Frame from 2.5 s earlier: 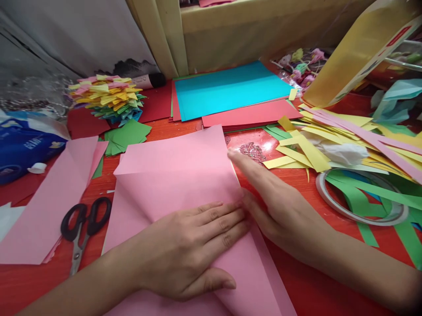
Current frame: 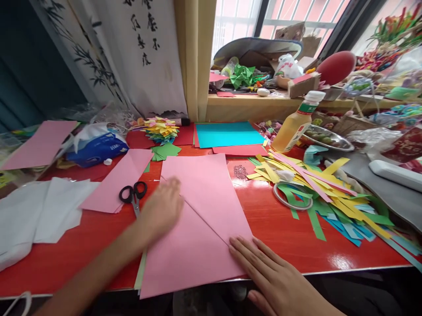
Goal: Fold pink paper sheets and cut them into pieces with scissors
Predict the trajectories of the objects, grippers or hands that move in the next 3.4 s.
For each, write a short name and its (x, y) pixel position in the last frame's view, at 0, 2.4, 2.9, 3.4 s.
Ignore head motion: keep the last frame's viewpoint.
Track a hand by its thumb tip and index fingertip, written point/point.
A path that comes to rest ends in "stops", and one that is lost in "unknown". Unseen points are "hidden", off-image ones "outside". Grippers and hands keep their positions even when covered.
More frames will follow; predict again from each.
black-handled scissors: (134, 197) hidden hidden (223, 200)
diagonally folded pink paper sheet: (203, 202) (194, 189) stops
left hand: (184, 204)/(183, 186) (268, 209)/(275, 217) (253, 229)/(246, 228) (270, 250)/(274, 252)
right hand: (249, 291)/(229, 251) (252, 194)/(259, 198) unknown

